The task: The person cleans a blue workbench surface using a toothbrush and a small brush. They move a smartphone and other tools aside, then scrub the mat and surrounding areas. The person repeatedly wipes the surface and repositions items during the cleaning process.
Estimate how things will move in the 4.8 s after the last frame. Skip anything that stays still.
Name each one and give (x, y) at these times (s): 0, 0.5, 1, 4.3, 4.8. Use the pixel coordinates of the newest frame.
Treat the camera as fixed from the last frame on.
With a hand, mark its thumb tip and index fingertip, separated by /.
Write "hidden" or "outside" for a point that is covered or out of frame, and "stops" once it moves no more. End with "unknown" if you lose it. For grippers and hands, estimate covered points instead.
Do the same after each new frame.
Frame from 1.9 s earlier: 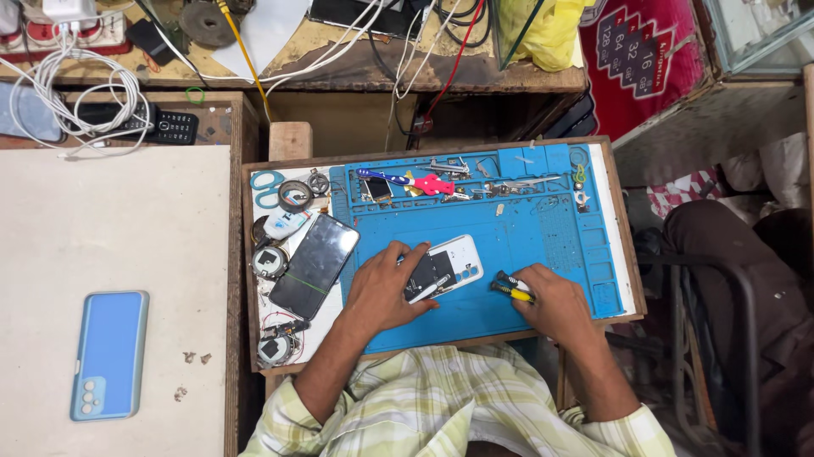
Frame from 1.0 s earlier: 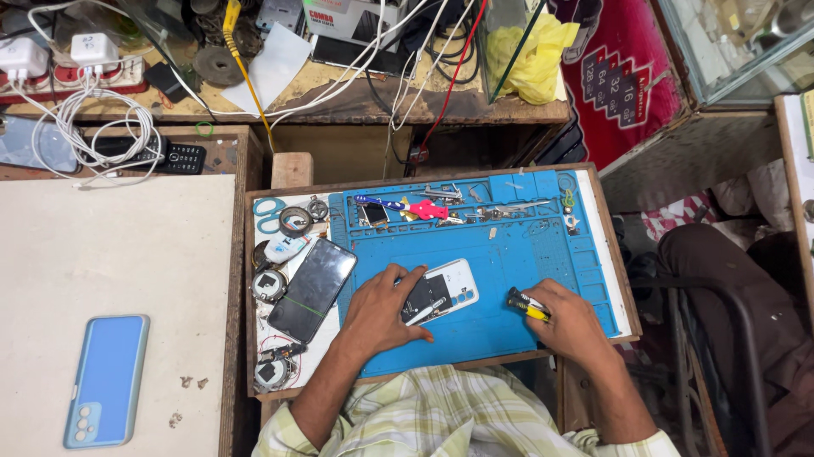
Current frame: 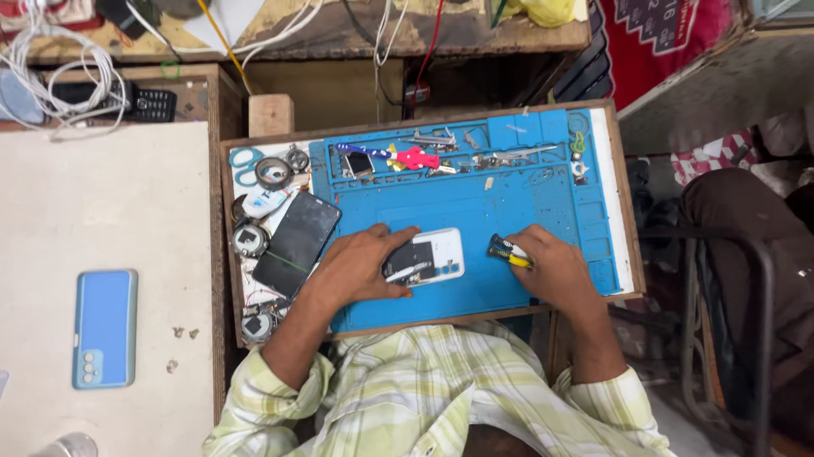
opened white smartphone: (424, 258) (423, 265) (431, 265) (426, 286) (408, 277)
white and grey toothbrush: (403, 273) (401, 281) (408, 287) (406, 312) (388, 309)
pair of small yellow and white screwdrivers: (515, 255) (619, 211) (670, 203) hidden hidden
left hand: (395, 298)/(407, 228) (401, 309)/(410, 232) (411, 312)/(414, 235) (427, 337)/(400, 258) (411, 329)/(377, 252)
right hand: (510, 262)/(504, 240) (609, 222)/(618, 196) (643, 209)/(650, 203) unknown

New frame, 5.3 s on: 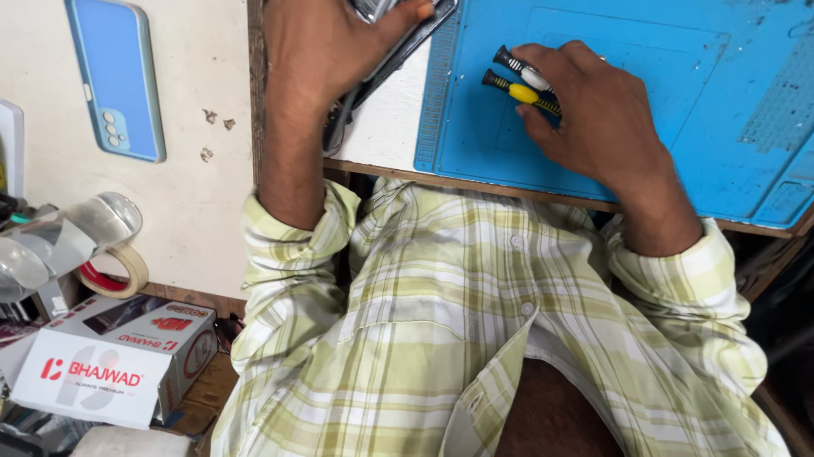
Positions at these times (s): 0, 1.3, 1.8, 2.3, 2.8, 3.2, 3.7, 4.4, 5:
opened white smartphone: (401, 28) (262, 57) (435, 9) outside outside outside hidden hidden hidden
black smartphone with green rubber band: hidden outside (602, 40) (527, 35) outside outside outside outside outside
white and grey toothbrush: (356, 89) (215, 117) (358, 82) (394, 47) (372, 51) (329, 17) outside outside (312, 2)
pair of small yellow and white screwdrivers: (530, 86) (440, 149) stops
translucent yellow screwdriver: hidden hidden (672, 43) (581, 29) outside outside outside outside outside
left hand: (424, 14)/outside (292, 63)/(227, 24) (419, 38)/outside (442, 15)/outside (403, 41)/outside (359, 26)/(344, 6) outside (414, 57)/outside (398, 49)/outside
right hand: (523, 114)/(519, 54) (556, 24)/outside (640, 94)/outside (572, 75)/outside outside outside outside outside outside

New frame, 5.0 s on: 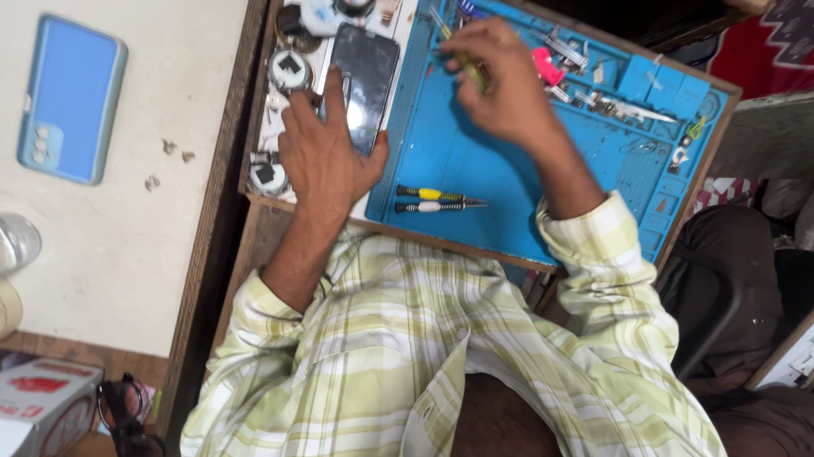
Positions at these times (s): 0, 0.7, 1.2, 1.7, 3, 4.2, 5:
white and grey toothbrush: (343, 95) (323, 81) (330, 124) stops
pair of small yellow and white screwdrivers: (435, 201) (435, 201) (435, 190) (487, 154) (433, 92) (438, 168) (445, 157)
blue and pink toothbrush: (537, 58) (537, 58) (537, 58) hidden outside (481, 148) (607, 152)
translucent yellow screwdriver: (467, 65) (433, 49) stops
left hand: (379, 136)/(328, 69) (395, 154)/(376, 87) (400, 173)/(400, 149) (439, 188)/(446, 136) (426, 130)/(444, 112) (428, 210)/(428, 155) (441, 194)/(443, 163)
right hand: (465, 78)/(442, 44) (431, 165)/(429, 108) (473, 213)/(469, 202) (539, 176)/(536, 168) (558, 20)/(563, 7) (479, 166)/(474, 132) (599, 173)/(609, 142)

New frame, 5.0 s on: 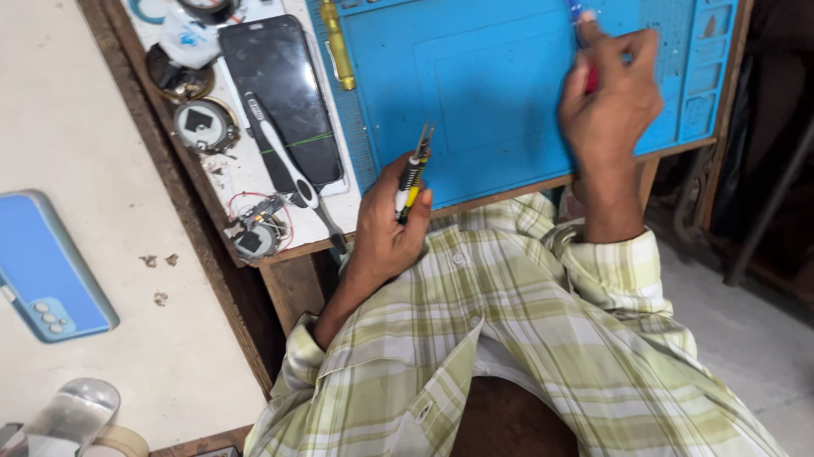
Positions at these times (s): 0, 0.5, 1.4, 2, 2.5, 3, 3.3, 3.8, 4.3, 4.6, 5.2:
pair of small yellow and white screwdrivers: (411, 184) (408, 179) (394, 185) (397, 181) (406, 185) (406, 184) (411, 185) (405, 195) (367, 182) (377, 187) (377, 188)
blue and pink toothbrush: (588, 53) (448, 80) (573, 63) (679, 58) (419, 63) (654, 52) (426, 100) (461, 105) (587, 98) (574, 114) (633, 142)
left hand: (429, 190)/(415, 154) (433, 185)/(424, 158) (419, 192)/(410, 165) (421, 189)/(413, 164) (424, 193)/(421, 171) (426, 191)/(424, 169) (422, 198)/(422, 186) (410, 209)/(413, 203) (390, 194)/(396, 194) stops
right hand: (588, 65)/(586, 26) (464, 104)/(451, 60) (576, 79)/(575, 47) (669, 55)/(676, 33) (418, 85)/(396, 47) (641, 67)/(644, 32) (447, 123)/(433, 102) (483, 125)/(468, 87) (558, 117)/(561, 75) (572, 136)/(568, 103) (626, 147)/(632, 117)

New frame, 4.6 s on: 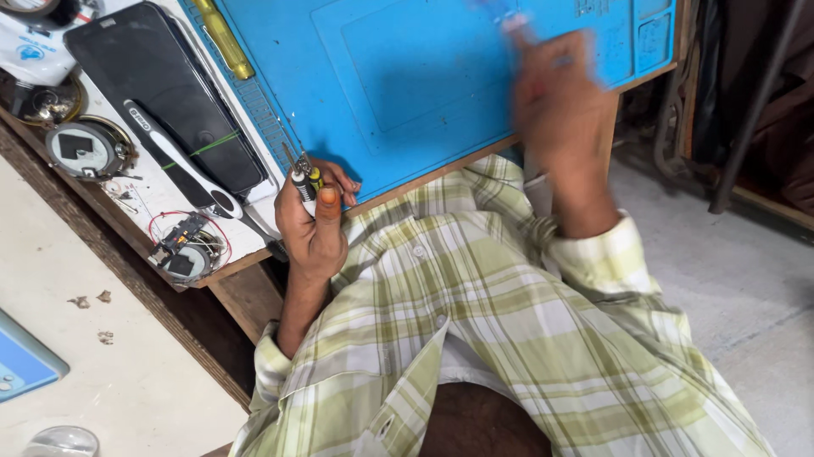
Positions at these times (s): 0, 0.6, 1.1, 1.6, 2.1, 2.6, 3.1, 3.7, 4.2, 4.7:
pair of small yellow and white screwdrivers: (307, 182) (306, 182) (288, 180) (290, 184) (274, 190) (270, 187) (265, 173) (259, 162) stops
blue and pink toothbrush: (524, 53) (596, 76) (616, 107) (626, 109) (411, 140) (405, 138) outside (374, 97) (333, 1) outside
left hand: (330, 190)/(337, 186) (326, 190)/(336, 186) (314, 189)/(318, 177) (297, 212)/(311, 181) (244, 248)/(293, 178) (230, 236)/(297, 170) (235, 206)/(294, 163) (222, 195)/(287, 153) stops
right hand: (527, 81)/(515, 42) (590, 82)/(591, 46) (603, 121)/(605, 90) (626, 122)/(629, 94) (417, 159)/(398, 141) (405, 147)/(401, 137) outside (387, 110)/(376, 97) (335, 15)/outside outside

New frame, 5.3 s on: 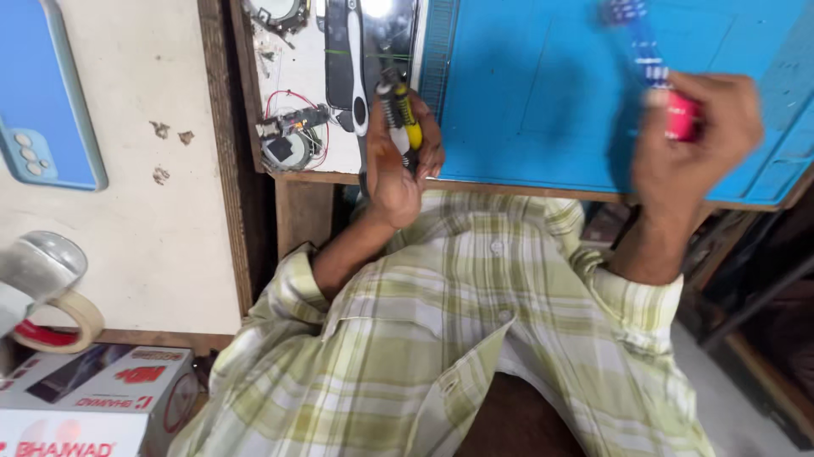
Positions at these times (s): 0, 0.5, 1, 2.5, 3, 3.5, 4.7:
pair of small yellow and white screwdrivers: (399, 117) (386, 133) (381, 119) (393, 128) (394, 121) (405, 120) (415, 113)
blue and pink toothbrush: (659, 86) (585, 151) (519, 209) (517, 90) (606, 46) (651, 61) outside
left hand: (380, 149)/(422, 118) (360, 166)/(406, 122) (397, 150)/(403, 119) (426, 138)/(413, 124) (425, 138)/(417, 128) (432, 135)/(425, 127) (443, 130)/(436, 116)

